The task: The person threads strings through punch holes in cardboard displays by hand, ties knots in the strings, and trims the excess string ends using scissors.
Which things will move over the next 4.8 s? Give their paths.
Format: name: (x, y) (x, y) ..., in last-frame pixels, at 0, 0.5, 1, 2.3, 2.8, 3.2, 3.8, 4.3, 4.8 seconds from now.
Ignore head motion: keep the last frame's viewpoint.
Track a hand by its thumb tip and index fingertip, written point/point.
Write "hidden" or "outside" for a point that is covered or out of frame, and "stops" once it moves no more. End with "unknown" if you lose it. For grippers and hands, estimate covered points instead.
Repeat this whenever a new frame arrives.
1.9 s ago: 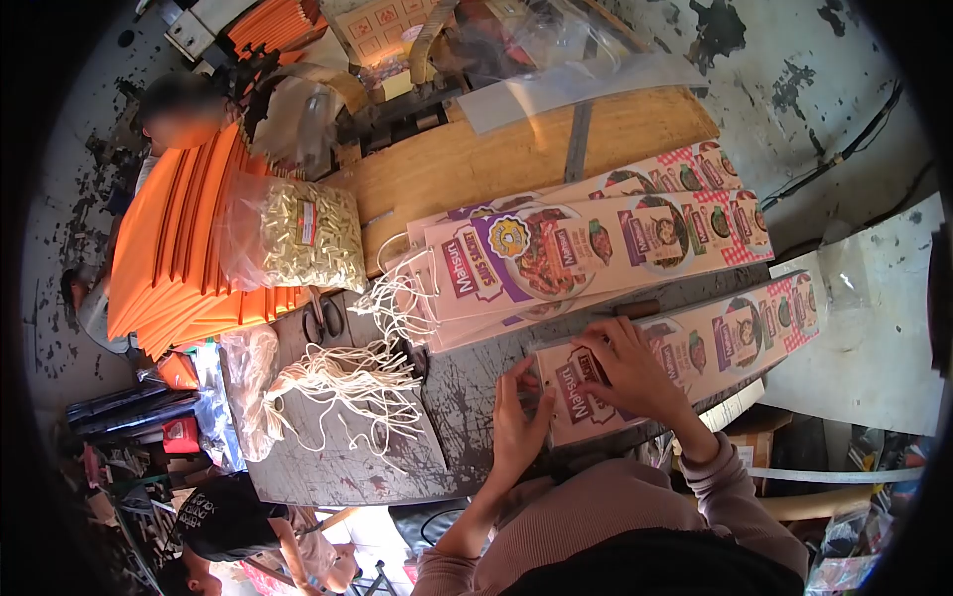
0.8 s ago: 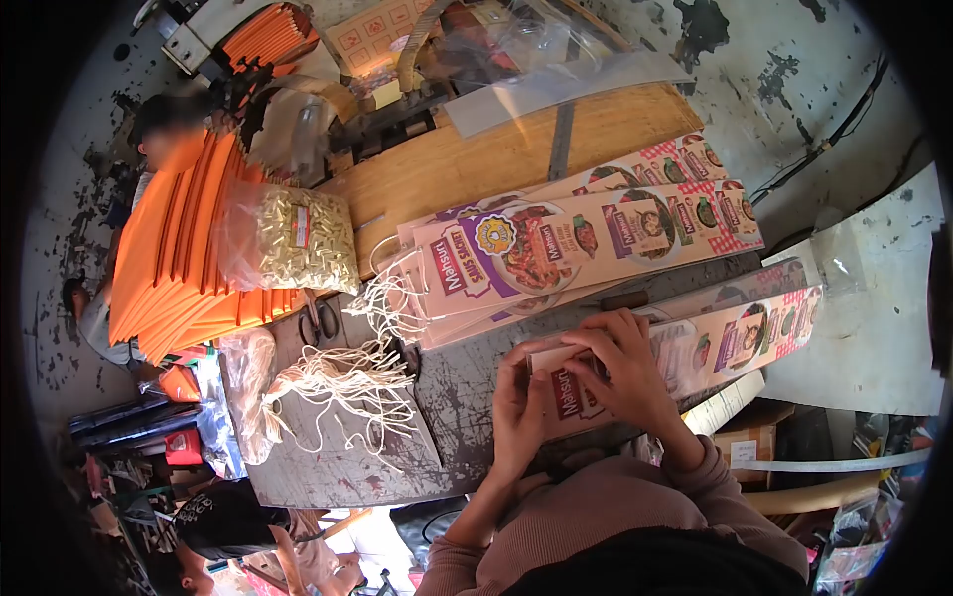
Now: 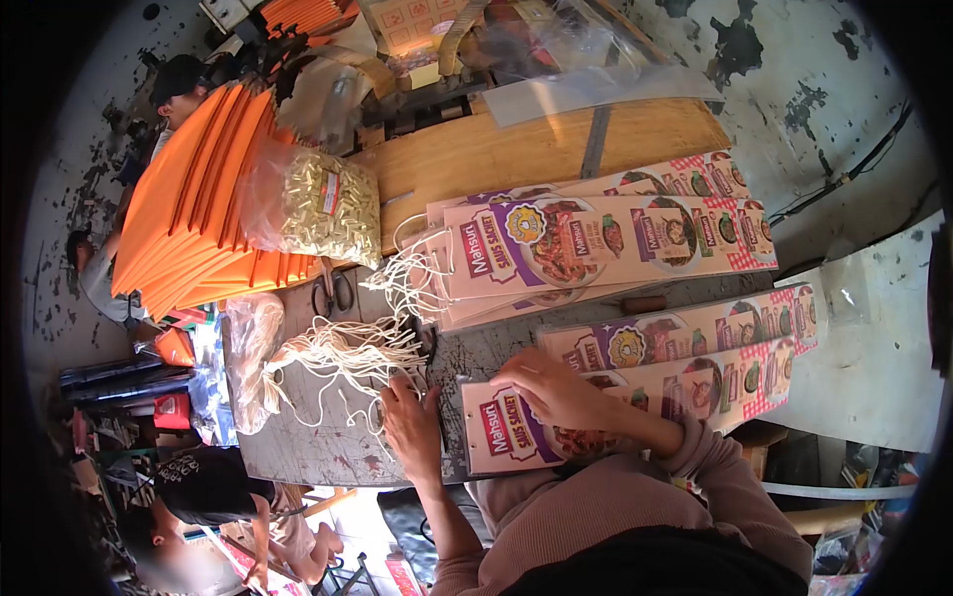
pink printed cardboard display: (643, 399) (643, 389) (645, 383) (629, 393) (634, 402) (632, 403) (627, 399) (624, 399) (620, 435)
large black scissors with yellow band: (429, 372) (380, 377) (430, 365) (596, 334) (597, 332) (595, 338) (595, 333) (592, 332) (572, 362)
left hand: (431, 393)/(405, 384) (370, 402)/(353, 384) (411, 378)/(327, 306) (534, 334)/(529, 318) (554, 335)/(551, 331) (552, 336)/(549, 330) (545, 331)/(542, 323) (537, 333)/(538, 323) (531, 426)/(545, 409)
right hand: (517, 389)/(497, 380) (510, 390)/(494, 371) (509, 388)/(492, 348) (637, 417)/(604, 339) (641, 425)/(608, 337) (635, 423)/(604, 344) (636, 420)/(608, 340) (623, 406)/(606, 340) (572, 385)/(551, 360)

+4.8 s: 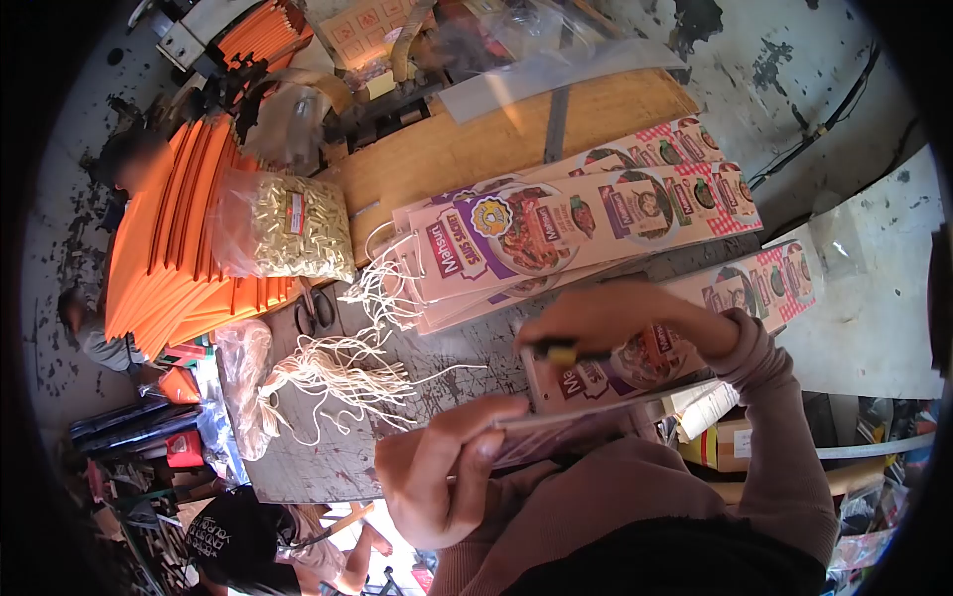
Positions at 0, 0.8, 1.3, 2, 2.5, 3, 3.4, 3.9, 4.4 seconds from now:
pink printed cardboard display: (603, 422) (564, 404) (651, 326) stops
large black scissors with yellow band: (545, 350) (491, 405) (465, 430) stops
white string: (444, 371) (444, 371) (442, 366) (599, 421) (636, 409) (824, 316) (603, 365) stops
left hand: (490, 422)/(502, 402) (369, 380)/(387, 384) (443, 372)/(439, 363) (586, 432)/(582, 419) (603, 421)/(602, 408) (445, 391)/(454, 382) (481, 405)/(491, 395) (490, 411)/(501, 400) (493, 410)/(504, 399)
right hand: (552, 374)/(528, 350) (615, 378)/(597, 379) (678, 286)/(676, 264) (592, 439)/(564, 393) (685, 409)/(681, 402) (913, 266)/(914, 278) (523, 411)/(521, 399) (526, 416)/(519, 400) (518, 416)/(516, 401)

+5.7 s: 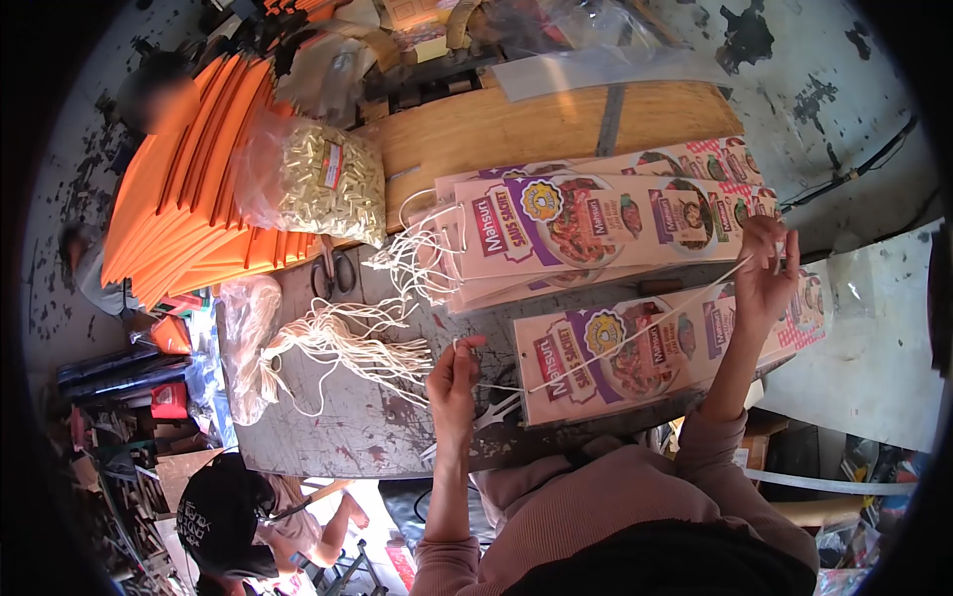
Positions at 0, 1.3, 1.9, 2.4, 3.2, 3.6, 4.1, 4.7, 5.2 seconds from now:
large black scissors with yellow band: (488, 417) (488, 417) (488, 417) (488, 417) (492, 421) (482, 430) (485, 453) (674, 390) (667, 390)
white string: (618, 346) (635, 357) (538, 374) (479, 362) (523, 353) stops
left hand: (463, 347)/(480, 340) (458, 356)/(480, 346) (458, 374)/(461, 345) (442, 361)/(459, 346) (421, 347)/(426, 350) (424, 341)/(430, 346) (426, 342)/(432, 350) (431, 347)/(439, 360) (425, 355)/(433, 363)
right hand: (794, 234)/(788, 237) (872, 302)/(873, 284) (591, 338)/(590, 327) (508, 365)/(508, 353) (526, 455)/(511, 438) (505, 442)/(486, 419) (503, 463)/(481, 441) (702, 399)/(653, 406) (697, 380)/(644, 406)

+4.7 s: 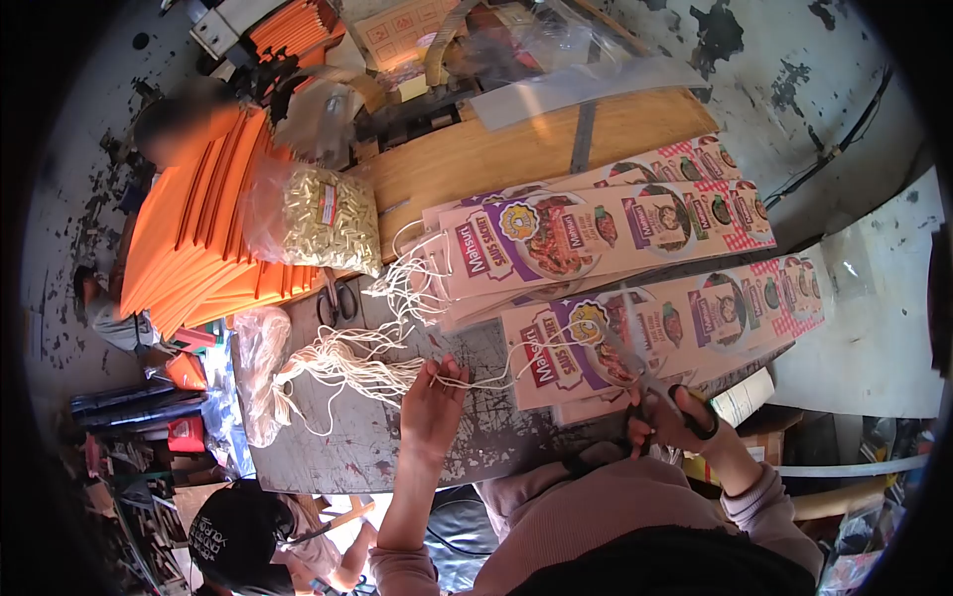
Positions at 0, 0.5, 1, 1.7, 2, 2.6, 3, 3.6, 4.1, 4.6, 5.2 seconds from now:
large black scissors with yellow band: (646, 381) (641, 383) (630, 353) (648, 349) (583, 426) (493, 454) (483, 450) (460, 446) stops
white string: (515, 358) (515, 358) (527, 363) (517, 364) (517, 365) (508, 363) (513, 357) (522, 364) (538, 362) (562, 346) (522, 393)
left hand: (425, 363)/(432, 373) (421, 371)/(427, 377) (436, 390)/(437, 395) (438, 389)/(441, 392) (433, 373)/(447, 360) (446, 377)/(442, 359) (492, 363)/(485, 347) (469, 366)/(460, 365) (498, 410)/(501, 395) (495, 363)/(499, 349) (518, 366)/(525, 354)
right hand: (681, 390)/(636, 402) (676, 373)/(626, 403) (664, 374)/(610, 366) (663, 359)/(628, 357) (604, 456)/(582, 424) (516, 467)/(503, 451) (513, 464)/(507, 451) (607, 342)/(597, 318) (611, 340)/(609, 327) (625, 259)/(614, 277) (542, 354)/(537, 343)

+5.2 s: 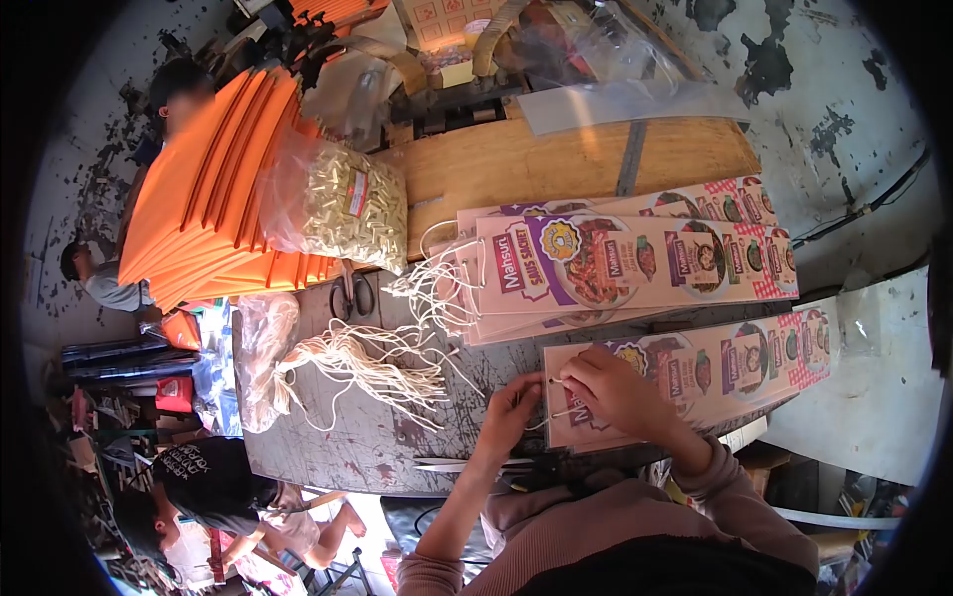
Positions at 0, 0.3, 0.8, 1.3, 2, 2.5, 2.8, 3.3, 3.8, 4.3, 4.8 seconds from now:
white string: (542, 420) (543, 420) (534, 426) (539, 434) (523, 417) (524, 416) (523, 406) (518, 398) (521, 395) (505, 390) (504, 397)
left hand: (539, 390)/(546, 377) (542, 387)/(549, 376) (507, 384)/(512, 383) (490, 404)/(512, 391) (453, 427)/(514, 395) (510, 418)/(522, 413) (510, 415)/(516, 410) (514, 404)/(510, 384) (519, 403)/(518, 392) (488, 392)/(486, 387) (495, 406)/(491, 398)
right hand: (570, 387)/(567, 375) (564, 388)/(564, 377) (535, 402)/(528, 383) (540, 412)/(537, 397) (537, 426)/(539, 414) (529, 427)/(528, 421) (530, 405)/(531, 396) (532, 410)/(534, 399) (533, 402)/(535, 396) (525, 404)/(519, 380) (521, 406)/(516, 381)

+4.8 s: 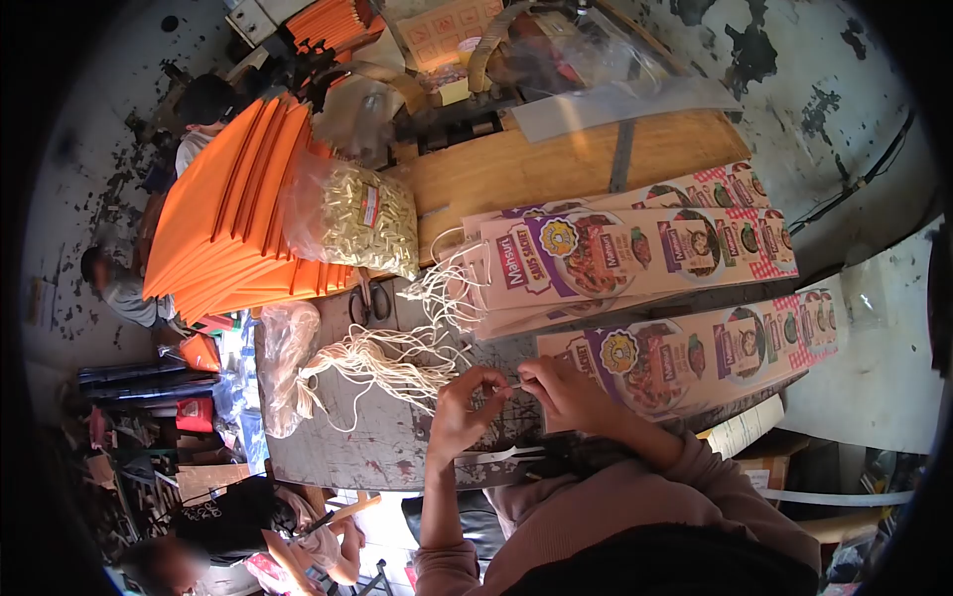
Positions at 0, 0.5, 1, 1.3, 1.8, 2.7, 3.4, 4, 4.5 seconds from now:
pink printed cardboard display: (695, 358) (674, 337) (618, 256) stops
large black scissors with yellow band: (494, 456) (494, 456) (494, 456) (494, 456) (494, 456) (508, 460) (542, 490) (736, 323) (738, 312)
white string: (515, 387) (481, 342) (432, 296) stops
white string: (453, 352) (453, 352) (453, 352) (466, 361) (489, 373) (526, 407) (533, 418) (515, 384) (515, 384)
left hand: (505, 393)/(501, 385) (460, 331)/(450, 324) (387, 299)/(378, 289) (472, 388)/(475, 375) (512, 396)/(511, 390) (516, 388)/(511, 378) (578, 369)/(564, 356) (575, 370)/(565, 353) (573, 386)/(569, 371)
right hand: (529, 391)/(523, 367) (606, 390)/(606, 342) (601, 319)/(584, 275) (620, 365)/(615, 330) (635, 358)/(638, 331) (556, 472)/(543, 460) (588, 495)/(552, 469) (715, 375)/(716, 329) (721, 340)/(724, 313)

